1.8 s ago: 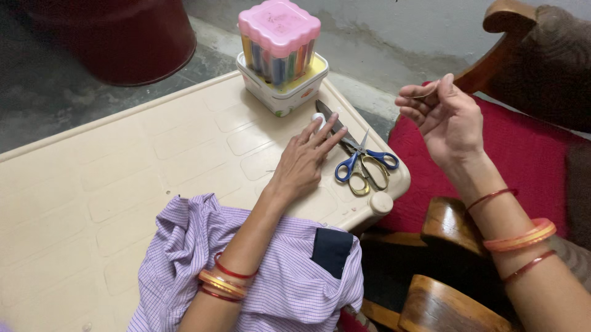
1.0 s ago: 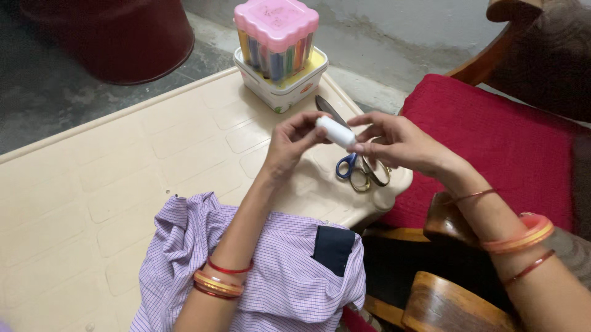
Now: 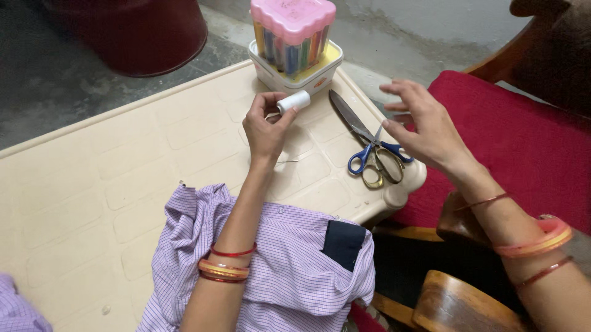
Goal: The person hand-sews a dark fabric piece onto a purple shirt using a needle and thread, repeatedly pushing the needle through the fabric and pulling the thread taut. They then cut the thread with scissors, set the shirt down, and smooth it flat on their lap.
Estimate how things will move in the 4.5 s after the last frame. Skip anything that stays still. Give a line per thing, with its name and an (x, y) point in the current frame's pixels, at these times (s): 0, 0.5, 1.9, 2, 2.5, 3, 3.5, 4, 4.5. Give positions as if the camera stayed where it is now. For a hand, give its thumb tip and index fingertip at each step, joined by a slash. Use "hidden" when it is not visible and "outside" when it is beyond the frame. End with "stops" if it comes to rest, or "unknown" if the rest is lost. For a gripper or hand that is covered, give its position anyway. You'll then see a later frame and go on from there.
white thread spool: (294, 101) (301, 150) (301, 150) (301, 150) (301, 150) (301, 150) (301, 150) (337, 137) (347, 154)
small blue-handled scissors: (375, 148) (375, 148) (369, 133) stops
left hand: (294, 107)/(283, 98) (280, 114)/(284, 104) (279, 115)/(286, 109) (279, 117)/(286, 110) (281, 116)/(289, 112) (285, 118)/(292, 114) (313, 125)/(308, 124) (330, 152)/(338, 127) (285, 157)/(283, 149)
right hand: (386, 123)/(383, 87) (390, 169)/(388, 142) (315, 232)/(310, 218) (318, 219)/(317, 211) (386, 103)/(385, 100) (400, 99)/(400, 99) (404, 109)/(398, 100) (350, 150)/(347, 106) (350, 163)/(342, 157)

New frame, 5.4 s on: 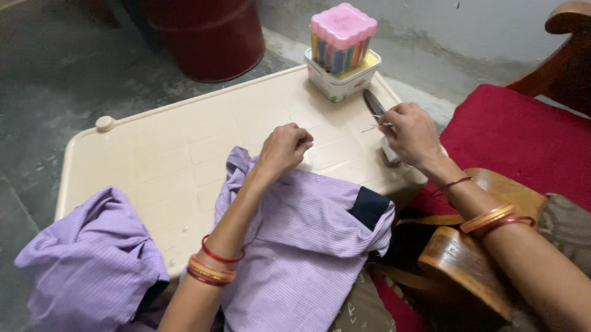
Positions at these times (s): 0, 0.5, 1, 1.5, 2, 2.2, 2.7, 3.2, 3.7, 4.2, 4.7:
purple checked shirt with dark cuffs: (295, 240) (279, 236) (287, 229) (290, 232) (269, 234) (264, 236) (270, 235) (284, 228) (248, 103) (250, 175) (241, 179)
left hand: (309, 144)/(308, 142) (259, 215)/(253, 145) (265, 178)/(224, 140) (291, 214)/(285, 169) (181, 119)/(189, 116) (176, 139)/(192, 128) (252, 210)/(224, 152) (223, 151)/(230, 146) outside (141, 178)/(153, 159) (257, 209)/(272, 178)
right hand: (384, 129)/(383, 123) (327, 242)/(306, 202) (383, 177)/(378, 161) (385, 114)/(371, 100) (280, 187)/(255, 171) (275, 195)/(272, 186) (316, 207)/(325, 186) (323, 182)/(317, 172) (333, 134)/(334, 118) (327, 226)/(315, 188) (313, 239)/(301, 190)

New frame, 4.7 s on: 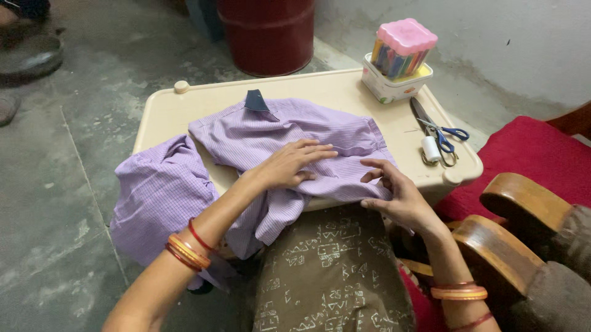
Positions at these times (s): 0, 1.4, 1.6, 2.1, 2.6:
purple checked shirt with dark cuffs: (291, 157) (307, 164) stops
left hand: (313, 178)/(334, 151) (311, 169)/(311, 137) (312, 170)/(312, 137) (314, 167)/(313, 137) (318, 163)/(311, 133)
right hand: (365, 208)/(361, 164) (330, 176)/(333, 174) (332, 177)/(339, 174) (343, 180)/(342, 173) (358, 191)/(363, 188)

